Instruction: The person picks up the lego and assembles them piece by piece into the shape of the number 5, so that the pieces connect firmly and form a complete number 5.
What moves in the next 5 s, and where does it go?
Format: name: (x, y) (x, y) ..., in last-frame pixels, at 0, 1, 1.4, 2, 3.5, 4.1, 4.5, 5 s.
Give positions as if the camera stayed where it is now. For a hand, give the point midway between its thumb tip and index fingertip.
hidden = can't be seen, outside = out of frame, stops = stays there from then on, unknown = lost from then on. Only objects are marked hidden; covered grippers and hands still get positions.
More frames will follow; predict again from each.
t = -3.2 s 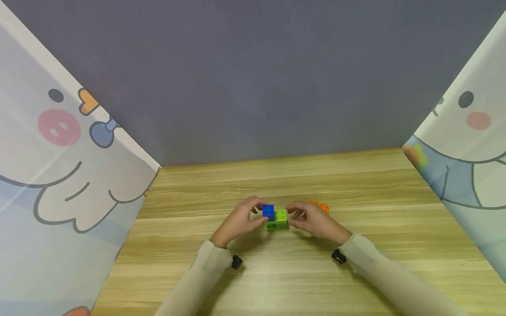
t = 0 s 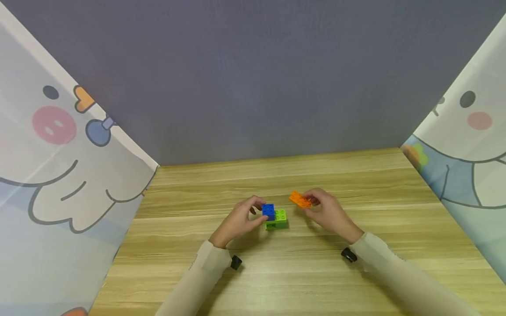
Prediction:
flat orange lego plate: (300, 200) (278, 208) stops
right hand: (305, 208) (280, 214) stops

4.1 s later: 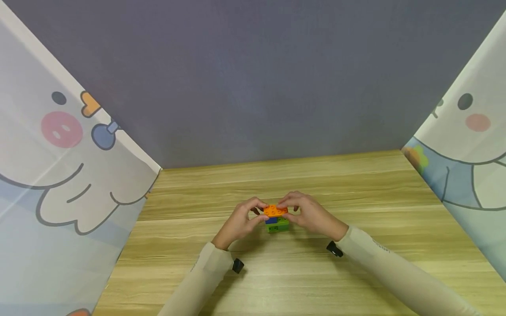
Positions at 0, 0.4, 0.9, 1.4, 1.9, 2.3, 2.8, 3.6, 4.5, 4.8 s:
flat orange lego plate: (276, 211) (276, 211) (275, 210) (277, 205) (271, 193) (265, 188) (265, 186) (267, 185) (273, 183) (273, 184)
blue and green lego stack: (277, 225) (277, 225) (277, 224) (278, 222) (274, 216) (270, 210) (270, 210) (273, 211) stops
left hand: (268, 217) (269, 217) (269, 217) (272, 209) (263, 197) (257, 191) (256, 191) (260, 191) (265, 200) (264, 200)

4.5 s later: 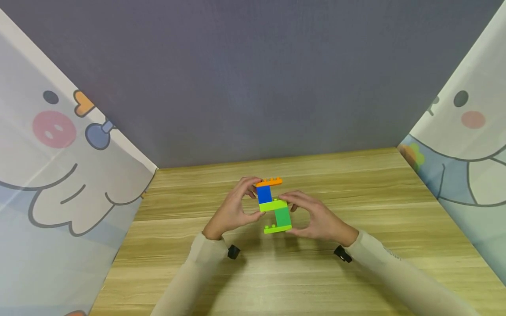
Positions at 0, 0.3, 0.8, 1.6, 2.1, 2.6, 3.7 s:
flat orange lego plate: (270, 183) (269, 184) (269, 183) (270, 184) (274, 191) stops

